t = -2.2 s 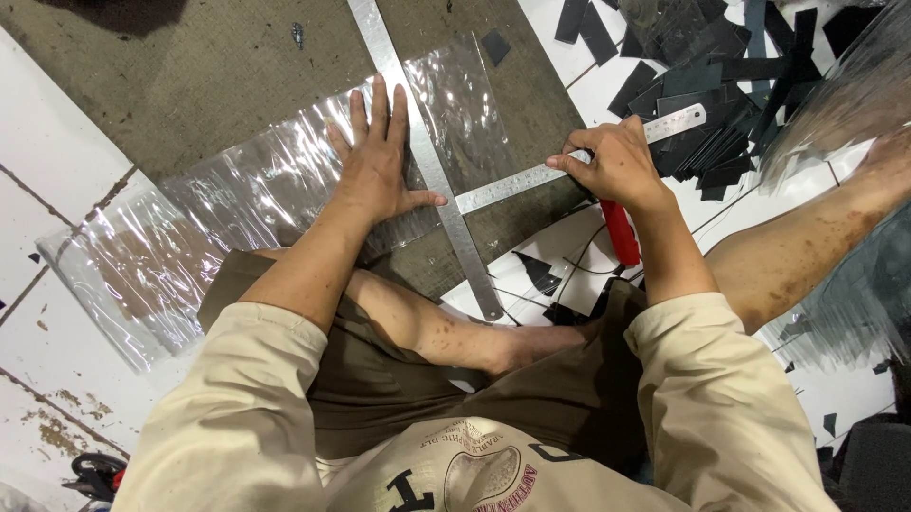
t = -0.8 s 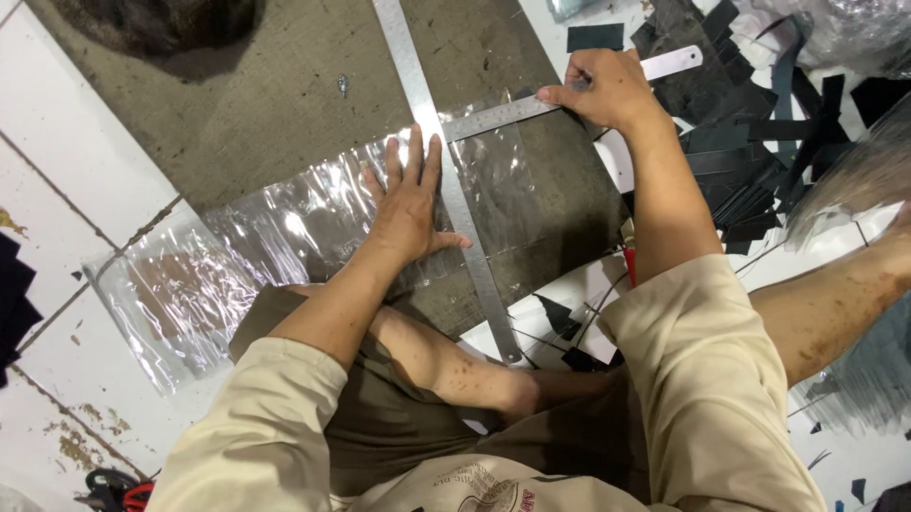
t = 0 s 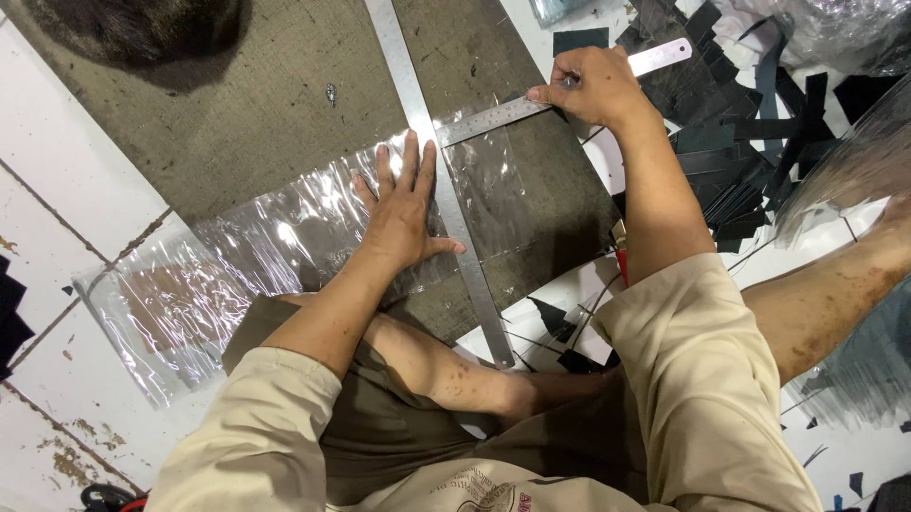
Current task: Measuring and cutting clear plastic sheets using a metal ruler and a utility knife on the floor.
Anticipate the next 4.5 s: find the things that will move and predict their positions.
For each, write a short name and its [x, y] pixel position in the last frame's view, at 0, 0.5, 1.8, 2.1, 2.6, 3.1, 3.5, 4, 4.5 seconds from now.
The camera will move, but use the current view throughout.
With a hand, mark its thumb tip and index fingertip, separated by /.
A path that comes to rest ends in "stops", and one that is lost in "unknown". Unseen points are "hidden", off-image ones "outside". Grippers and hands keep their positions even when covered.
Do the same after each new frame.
short steel ruler: [567, 92] [567, 96] [564, 96] [561, 99] [589, 183] [597, 219] stops
right hand: [528, 98]/[562, 96] [535, 98]/[563, 95] [534, 97]/[562, 94] [531, 101]/[557, 93] [564, 184]/[576, 174] [562, 222]/[583, 208] stops

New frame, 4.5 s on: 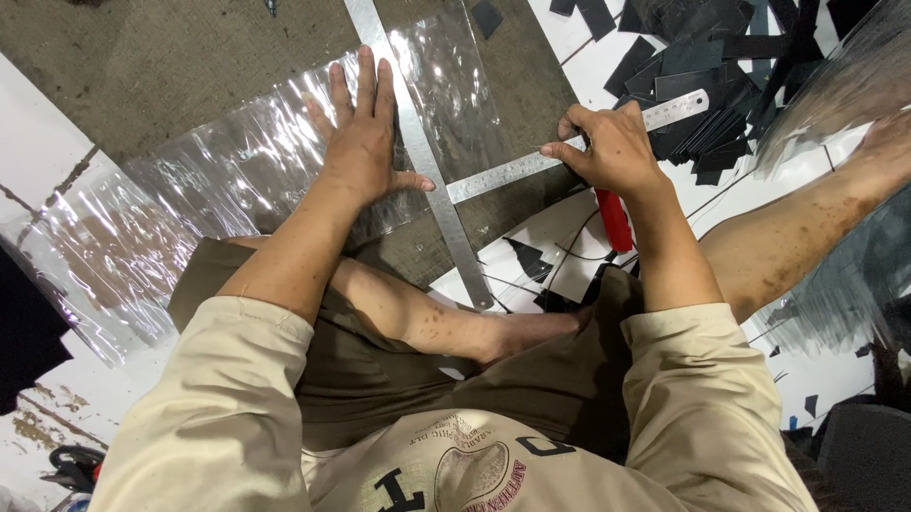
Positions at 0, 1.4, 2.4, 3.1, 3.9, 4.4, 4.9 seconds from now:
short steel ruler: [578, 148] [548, 20] [549, 16] [550, 18] [494, 46] stops
red utility knife: [613, 219] [613, 219] [613, 219] [613, 219] [592, 199] [581, 186] [423, 80]
left hand: [425, 192]/[384, 61] [431, 197]/[393, 73] [435, 196]/[396, 72] [436, 194]/[397, 73] [425, 187]/[385, 80] stops
right hand: [542, 155]/[567, 141] [511, 26]/[537, 14] [513, 21]/[539, 6] [516, 20]/[538, 6] [566, 203]/[596, 171] [564, 195]/[570, 173] [432, 112]/[417, 60]

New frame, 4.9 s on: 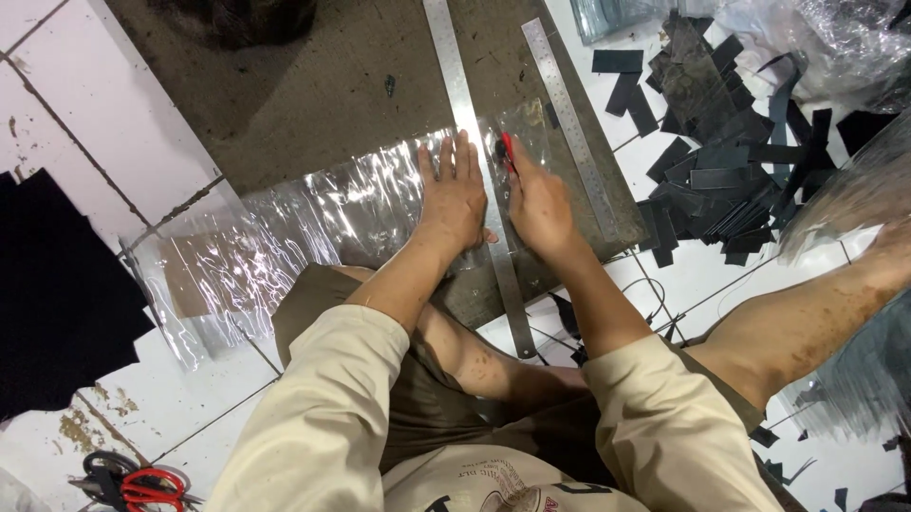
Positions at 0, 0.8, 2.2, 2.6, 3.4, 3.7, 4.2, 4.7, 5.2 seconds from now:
red utility knife: [508, 152] [495, 143] [519, 264] [531, 284] [494, 155] [511, 233] [522, 271] [526, 281] [543, 205]
right hand: [515, 179]/[509, 136] [508, 170]/[497, 131] [528, 305]/[526, 256] [544, 326]/[536, 283] [503, 193]/[492, 150] [525, 268]/[514, 220] [533, 308]/[525, 261] [544, 319]/[534, 274] [548, 238]/[544, 187]

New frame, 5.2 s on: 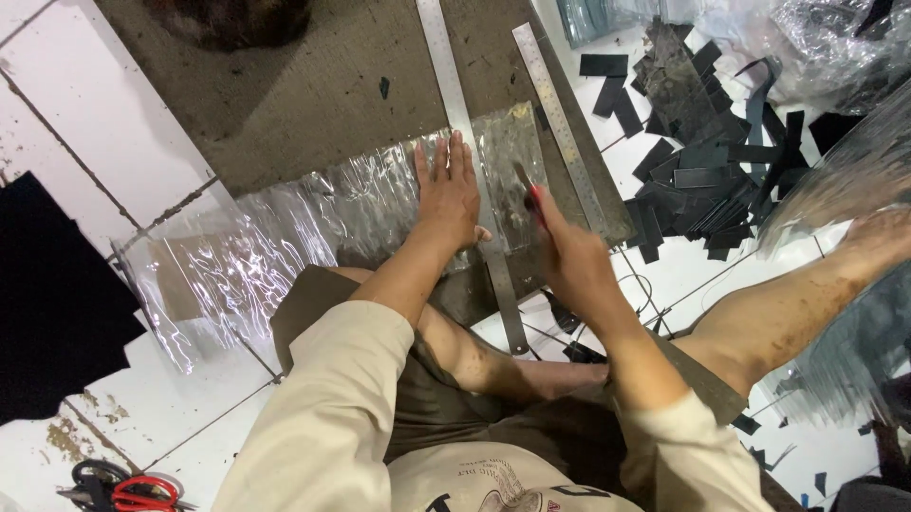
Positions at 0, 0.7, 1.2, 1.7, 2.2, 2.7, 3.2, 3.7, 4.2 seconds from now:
red utility knife: [534, 199] [494, 190] [518, 286] [488, 141] [489, 178] [520, 288] [477, 134] [502, 237] [534, 212]
right hand: [538, 232]/[534, 182] [506, 231]/[493, 184] [532, 321]/[529, 277] [496, 171]/[487, 130] [504, 210]/[495, 177] [538, 325]/[521, 283] [490, 165]/[474, 132] [518, 280]/[506, 228] [540, 246]/[537, 202]

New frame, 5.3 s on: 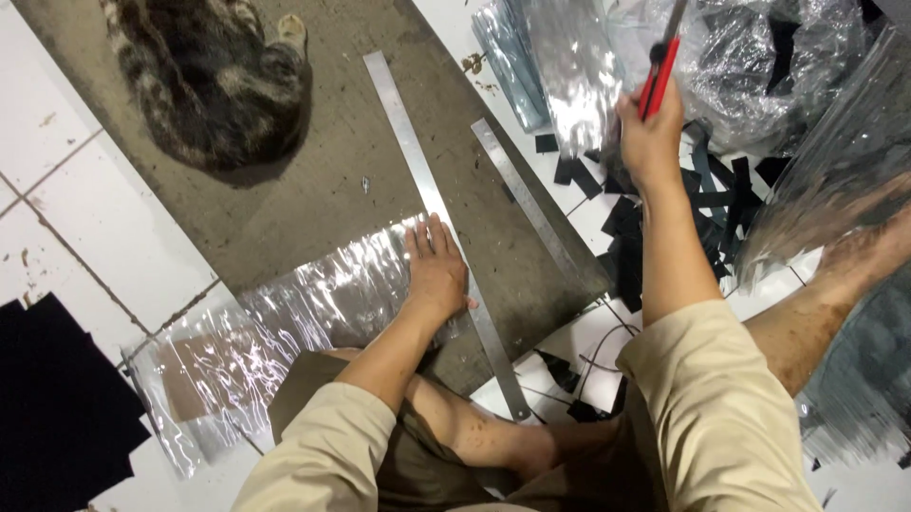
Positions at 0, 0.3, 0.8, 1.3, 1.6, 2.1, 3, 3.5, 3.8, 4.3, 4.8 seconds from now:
red utility knife: [659, 74] [628, 11] [615, 197] [613, 326] [615, 364] stops
long clear plastic sheet: [302, 334] [302, 334] [302, 334] [298, 361] [296, 362] [299, 351] [345, 318] [349, 319] [341, 314] stops
small clear plastic piece: [581, 78] [560, 35] [549, 46] hidden hidden hidden hidden hidden hidden hidden hidden
left hand: [474, 305]/[442, 226] [473, 302]/[442, 225] [472, 303]/[440, 225] [416, 279]/[385, 224] [406, 284]/[373, 227] [373, 247]/[363, 235] [443, 256]/[426, 207] [445, 310]/[427, 234] [458, 326]/[429, 233] [458, 328]/[436, 230] [458, 336]/[440, 234]
right hand: [625, 100]/[636, 89] [609, 47]/[614, 35] [599, 201]/[614, 189] [597, 325]/[621, 322] [524, 361]/[539, 338] [510, 374]/[521, 343] [482, 386]/[493, 346] [482, 389]/[489, 348] [480, 388]/[489, 348] [479, 388]/[487, 344] [529, 227]/[545, 209]

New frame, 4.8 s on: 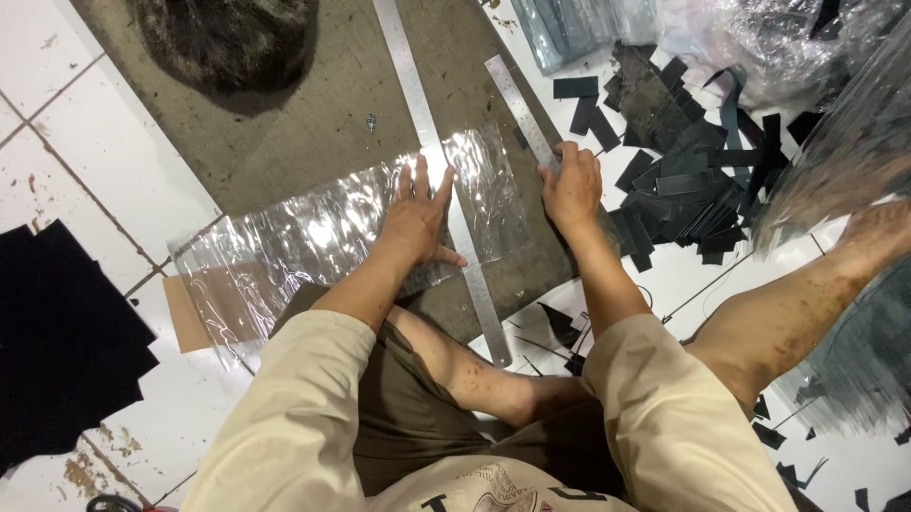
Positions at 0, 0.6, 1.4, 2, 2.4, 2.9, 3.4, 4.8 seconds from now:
short steel ruler: [542, 149] [591, 231] [599, 230] [590, 231] [590, 229] [588, 229] [588, 229] [567, 130]
right hand: [540, 171]/[558, 151] [566, 226]/[590, 233] [565, 235]/[576, 230] [560, 233]/[572, 227] [558, 232]/[573, 224] [558, 231]/[573, 222] [559, 230]/[574, 223] [532, 132]/[548, 121]

